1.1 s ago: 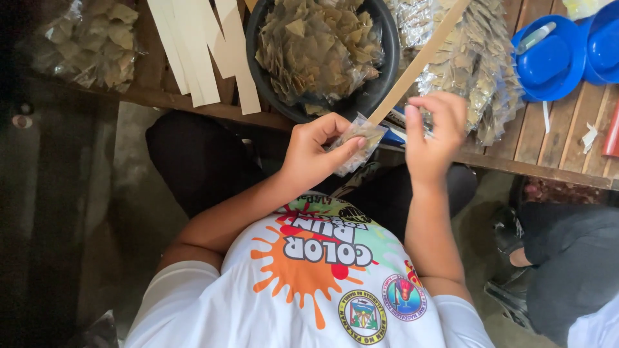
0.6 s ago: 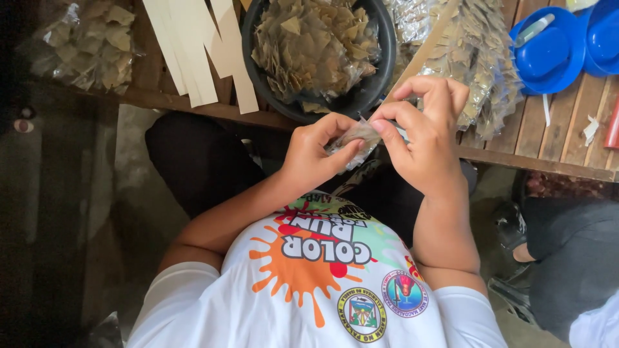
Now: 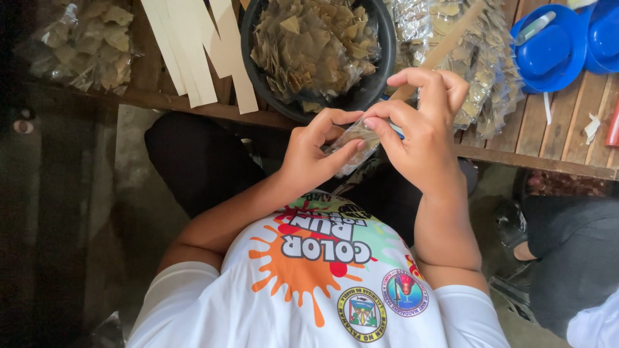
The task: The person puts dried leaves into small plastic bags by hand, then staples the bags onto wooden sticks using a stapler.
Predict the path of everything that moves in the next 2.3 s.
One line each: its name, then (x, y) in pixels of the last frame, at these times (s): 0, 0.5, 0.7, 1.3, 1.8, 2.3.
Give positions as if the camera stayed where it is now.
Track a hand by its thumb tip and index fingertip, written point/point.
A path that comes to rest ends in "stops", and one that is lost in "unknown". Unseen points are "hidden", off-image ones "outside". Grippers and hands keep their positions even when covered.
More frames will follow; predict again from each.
small plastic bag of dried leaves: (355, 145) (355, 147) (354, 148) (358, 151) (360, 158) (358, 158)
long flat wooden stick: (432, 58) (399, 64) (418, 64) (446, 70) (451, 73) (443, 76)
left hand: (356, 141)/(355, 118) (358, 140)/(355, 123) (360, 142)/(356, 125) (363, 149)/(356, 133) (365, 132)/(362, 129) (363, 132)/(358, 138)
right hand: (365, 110)/(374, 115) (376, 125)/(378, 117) (374, 131)/(380, 124) (375, 133)/(383, 129) (374, 132)/(382, 133) (375, 137)/(377, 140)

